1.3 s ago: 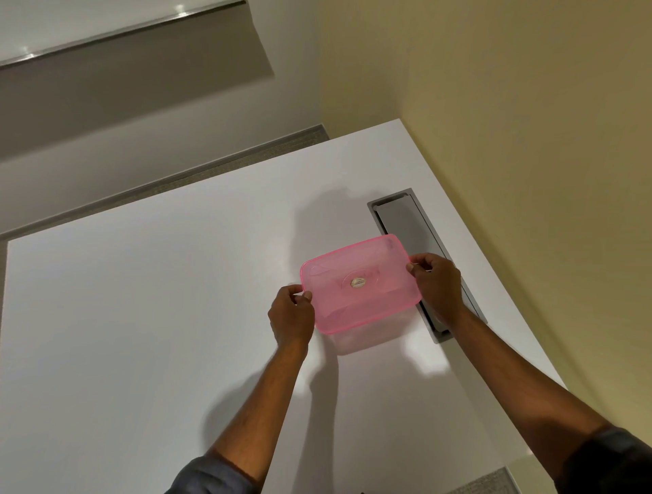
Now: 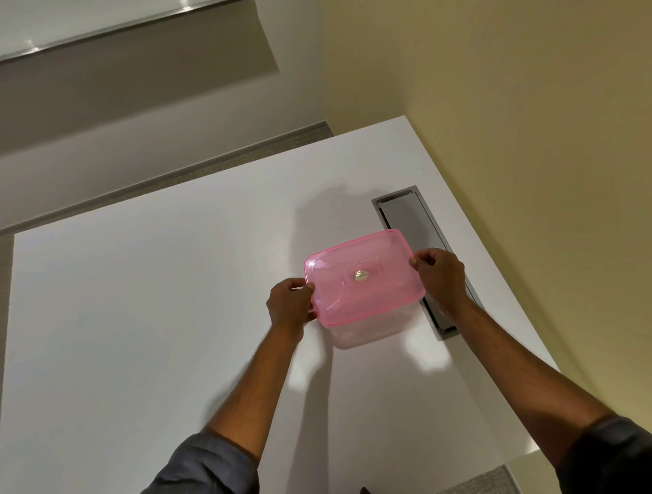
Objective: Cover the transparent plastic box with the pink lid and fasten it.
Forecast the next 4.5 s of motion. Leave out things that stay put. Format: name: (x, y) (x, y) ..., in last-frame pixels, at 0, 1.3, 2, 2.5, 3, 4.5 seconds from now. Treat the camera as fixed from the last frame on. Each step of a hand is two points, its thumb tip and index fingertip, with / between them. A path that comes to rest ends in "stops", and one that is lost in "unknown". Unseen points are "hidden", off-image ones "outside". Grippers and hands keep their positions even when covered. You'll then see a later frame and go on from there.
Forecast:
left hand: (311, 289)/(308, 285) (307, 241)/(307, 260) (307, 243)/(307, 261) (304, 245)/(306, 265) (303, 245)/(305, 264) (334, 274)/(312, 252)
right hand: (414, 261)/(413, 259) (415, 263)/(415, 263) (397, 226)/(410, 246) (400, 223)/(405, 248) (426, 248)/(418, 279) (380, 262)/(390, 230)

